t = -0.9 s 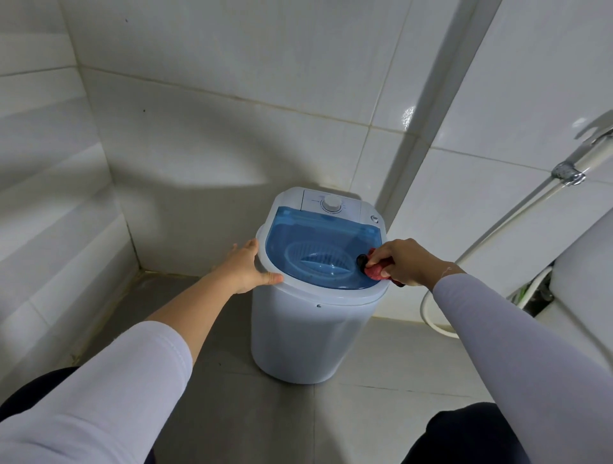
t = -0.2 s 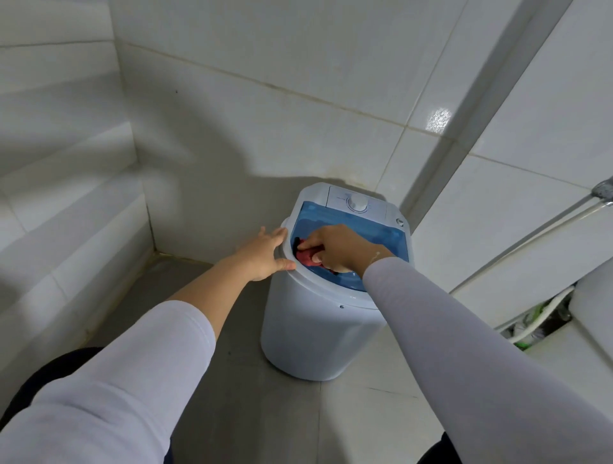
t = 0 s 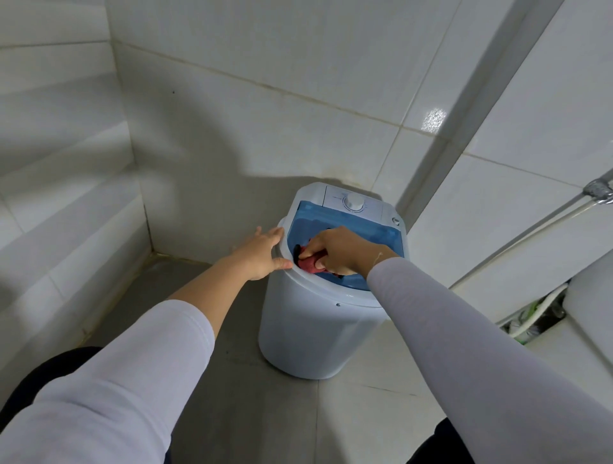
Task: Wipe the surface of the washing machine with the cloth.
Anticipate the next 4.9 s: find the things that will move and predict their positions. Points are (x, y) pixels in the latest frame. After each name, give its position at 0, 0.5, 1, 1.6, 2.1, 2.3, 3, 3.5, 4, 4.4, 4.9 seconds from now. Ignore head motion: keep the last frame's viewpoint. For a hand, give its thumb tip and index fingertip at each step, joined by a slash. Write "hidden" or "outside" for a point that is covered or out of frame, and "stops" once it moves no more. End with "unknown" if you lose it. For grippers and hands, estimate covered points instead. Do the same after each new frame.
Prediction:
red cloth with black trim: (310, 261) (357, 280) (405, 290) (337, 246) (343, 249) (348, 252) (378, 258) (348, 247) (353, 251) (383, 261) (384, 267)
left hand: (292, 263)/(280, 225) (301, 262)/(283, 228) (320, 272)/(285, 235) (321, 274)/(287, 235) (321, 273)/(286, 234) (321, 273)/(286, 230) (321, 275)/(284, 235) (323, 273)/(294, 231) (323, 272)/(294, 233) (323, 272)/(309, 234) (376, 263)/(372, 245)
right hand: (315, 261)/(299, 252) (364, 284)/(344, 276) (413, 290)/(395, 283) (345, 251)/(334, 241) (349, 265)/(334, 254) (351, 263)/(338, 252) (387, 263)/(373, 255) (353, 252)/(342, 242) (357, 261)/(348, 244) (381, 252)/(373, 238) (403, 265)/(401, 257)

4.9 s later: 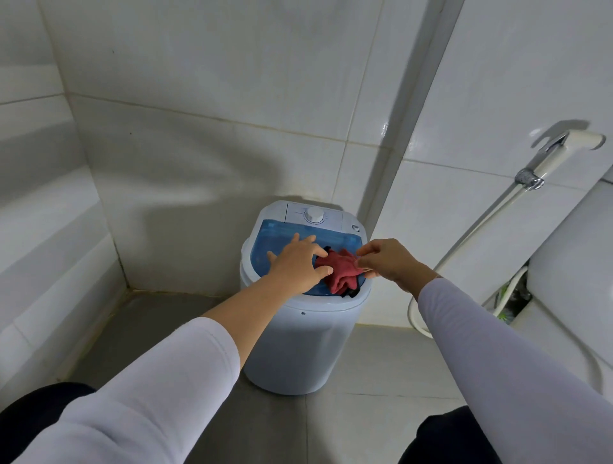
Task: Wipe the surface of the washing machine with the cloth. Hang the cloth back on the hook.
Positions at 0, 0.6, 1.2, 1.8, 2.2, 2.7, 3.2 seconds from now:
red cloth with black trim: (341, 271) (344, 278) (332, 252) (244, 170) (193, 53) outside outside
left hand: (331, 268)/(328, 252) (346, 267)/(347, 262) (304, 217)/(305, 220) (228, 125)/(237, 128) (158, 13)/(164, 24) outside outside
right hand: (357, 267)/(355, 259) (361, 277)/(348, 262) (334, 222)/(326, 218) (257, 128)/(256, 134) (204, 8)/outside outside outside

